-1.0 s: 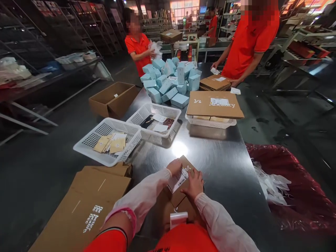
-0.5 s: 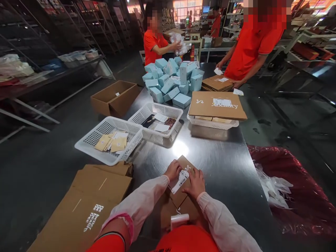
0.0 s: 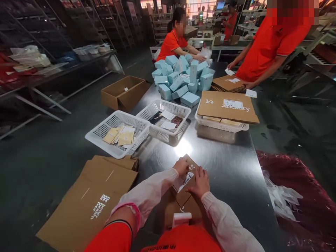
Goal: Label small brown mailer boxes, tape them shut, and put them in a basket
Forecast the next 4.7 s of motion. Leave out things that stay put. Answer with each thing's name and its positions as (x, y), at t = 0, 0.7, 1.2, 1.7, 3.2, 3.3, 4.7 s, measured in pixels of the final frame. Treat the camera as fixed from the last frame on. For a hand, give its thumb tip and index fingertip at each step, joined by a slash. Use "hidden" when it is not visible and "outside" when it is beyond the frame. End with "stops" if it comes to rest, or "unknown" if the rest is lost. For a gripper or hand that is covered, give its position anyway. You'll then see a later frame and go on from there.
small brown flat mailer box: (186, 181) (180, 173) (196, 175) (211, 186) (209, 189) (212, 187) (211, 186)
white shipping label: (183, 181) (176, 178) (185, 178) (210, 184) (206, 180) (206, 179) (213, 181)
left hand: (188, 171)/(188, 171) (176, 176)/(177, 178) (184, 177)/(185, 182) (205, 183)/(207, 189) unknown
right hand: (188, 191)/(196, 168) (188, 185)/(195, 168) (203, 177)/(204, 175) (214, 187)/(215, 190) (213, 200)/(219, 185) (215, 199)/(224, 189) (210, 200)/(209, 189)

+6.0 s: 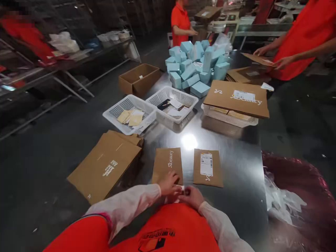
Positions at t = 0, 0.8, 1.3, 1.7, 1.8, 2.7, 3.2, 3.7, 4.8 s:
small brown flat mailer box: (168, 165) (168, 165) (168, 165) (168, 165) (168, 165) (168, 165) (181, 164) (198, 162) (198, 162)
strip of white shipping labels: (178, 193) (148, 202) (137, 233) (158, 209) (161, 212) (157, 202) (159, 172) (164, 196) (165, 207)
left hand: (181, 185)/(181, 179) (140, 179)/(146, 186) (119, 216)/(119, 200) (158, 198)/(159, 203) (160, 194)/(159, 200) (152, 204)/(160, 207) (156, 163)/(164, 164) (162, 183)/(166, 179) (162, 220)/(169, 217)
right hand: (183, 194)/(185, 191) (151, 225)/(148, 207) (137, 221)/(145, 214) (153, 202)/(159, 200) (156, 195)/(161, 194) (161, 166)/(161, 157) unknown

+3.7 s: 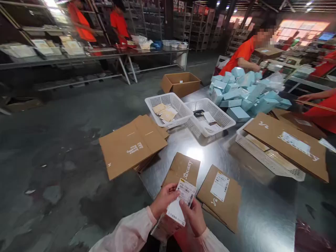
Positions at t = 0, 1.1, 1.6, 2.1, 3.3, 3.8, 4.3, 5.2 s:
small brown flat mailer box: (182, 173) (182, 173) (186, 174) (222, 197) (218, 192) (218, 192) hidden hidden
small brown flat mailer box: hidden hidden hidden (180, 174) (180, 174) (181, 175) (220, 190) (216, 187)
strip of white shipping labels: (176, 209) (166, 220) (177, 196) (187, 212) (167, 223) (172, 183) (173, 189) (175, 204)
left hand: (182, 194)/(182, 190) (160, 234)/(165, 234) (179, 173)/(177, 176) (188, 211)/(192, 209) (159, 232)/(162, 236) (176, 170)/(175, 175) unknown
right hand: (181, 198)/(180, 194) (178, 170)/(182, 158) (191, 186)/(196, 182) (211, 200)/(205, 198) (179, 166)/(184, 156) (189, 185)/(194, 183) (211, 195)/(211, 191) (178, 186)/(180, 187)

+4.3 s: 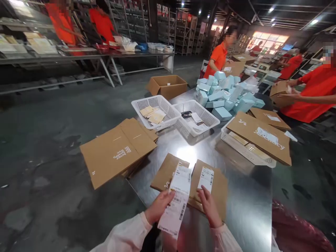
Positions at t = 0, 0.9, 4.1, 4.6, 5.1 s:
small brown flat mailer box: hidden hidden (169, 174) (174, 180) (175, 181)
strip of white shipping labels: (164, 189) (166, 203) hidden hidden outside
right hand: (200, 189)/(200, 186) (169, 185)/(171, 186) (164, 171)/(168, 162) (158, 193)/(168, 183) outside

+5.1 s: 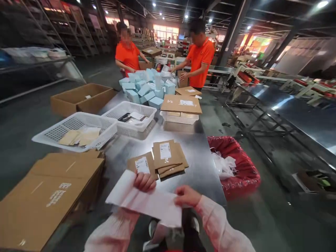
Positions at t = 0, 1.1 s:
strip of white shipping labels: (144, 201) (252, 188)
left hand: (136, 166)/(138, 184) (245, 177)/(244, 178)
right hand: (172, 205)/(175, 203) (248, 178)/(246, 180)

